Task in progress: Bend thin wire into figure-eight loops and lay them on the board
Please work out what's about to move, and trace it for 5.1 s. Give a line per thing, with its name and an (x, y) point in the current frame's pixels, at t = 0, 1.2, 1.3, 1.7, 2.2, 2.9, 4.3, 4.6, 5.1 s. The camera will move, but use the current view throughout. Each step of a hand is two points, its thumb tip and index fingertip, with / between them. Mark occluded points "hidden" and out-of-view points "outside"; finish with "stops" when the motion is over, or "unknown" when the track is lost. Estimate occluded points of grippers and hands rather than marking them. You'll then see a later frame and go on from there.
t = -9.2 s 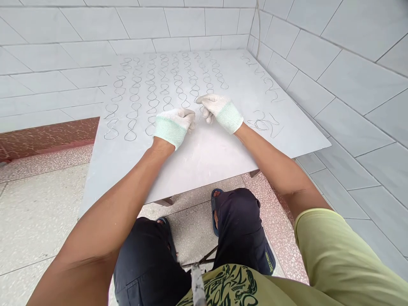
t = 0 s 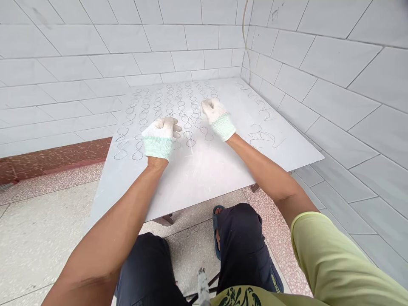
thin wire piece: (200, 109) (193, 129) (192, 130) (193, 133) (196, 137) (202, 140) (194, 128) stops
left hand: (170, 120)/(178, 125) (189, 121)/(190, 123) (189, 123)/(191, 124) (192, 122)/(189, 131) (190, 125)/(183, 140) (202, 137)/(192, 151) (195, 132)/(194, 134) (188, 129)/(191, 131) (195, 134)/(190, 138)
right hand: (201, 100)/(198, 110) (187, 129)/(194, 138) (186, 129)/(193, 138) (191, 126)/(194, 134) (188, 123)/(197, 138) (196, 142)/(207, 151) (198, 133)/(191, 139) (198, 130)/(191, 137) unknown

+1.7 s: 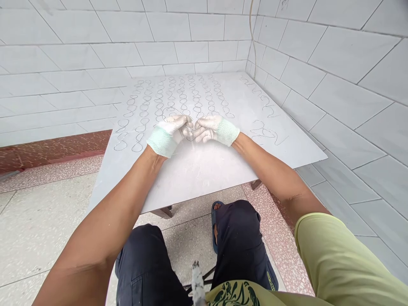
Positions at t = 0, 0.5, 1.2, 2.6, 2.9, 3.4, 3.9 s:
thin wire piece: (193, 127) (196, 131) (201, 133) (194, 122) (192, 121) (194, 123) (196, 122)
left hand: (192, 115)/(189, 125) (190, 118)/(183, 133) (201, 130)/(192, 144) (196, 126)/(195, 128) (189, 122)/(191, 125) (195, 128)/(191, 132) (200, 127)/(194, 132)
right hand: (192, 120)/(194, 128) (189, 116)/(197, 132) (196, 136)/(207, 146) (199, 127)/(191, 133) (199, 125)/(192, 131) unknown

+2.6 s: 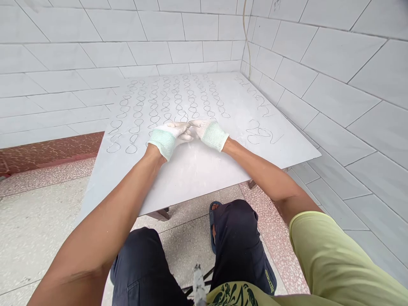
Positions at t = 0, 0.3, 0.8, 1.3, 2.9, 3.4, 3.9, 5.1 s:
thin wire piece: (190, 122) (188, 121) (189, 123) (191, 122) (189, 117) (188, 117) (192, 123) (190, 133)
left hand: (191, 127)/(191, 128) (184, 123)/(187, 125) (191, 128)/(186, 132) (196, 127)/(190, 133) (193, 123)/(191, 135) (187, 122)/(188, 130) (196, 135)/(191, 145) (203, 152)/(193, 153)

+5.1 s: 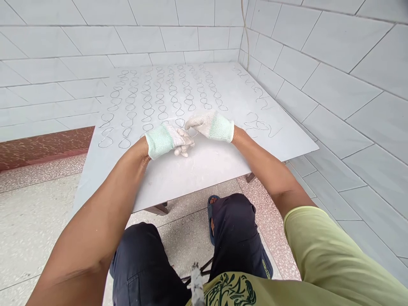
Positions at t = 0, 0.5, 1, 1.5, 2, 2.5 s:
thin wire piece: (185, 127) (188, 119) (186, 122) (186, 123) (186, 120) (190, 118)
left hand: (199, 146)/(189, 147) (195, 132)/(190, 141) (204, 135)/(191, 143) (203, 136)/(191, 142) (202, 131)/(194, 140) (202, 129)/(197, 137)
right hand: (194, 127)/(187, 132) (190, 112)/(187, 118) (191, 118)/(184, 122) (192, 118)/(183, 122) (194, 118)/(182, 118) (196, 114)/(185, 114)

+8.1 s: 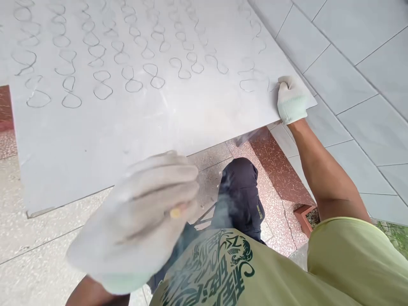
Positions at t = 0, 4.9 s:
thin wire piece: (274, 86) (143, 53)
left hand: (191, 207)/(209, 208) (130, 46)/(124, 63)
right hand: (283, 86)/(275, 82) (144, 53)/(149, 63)

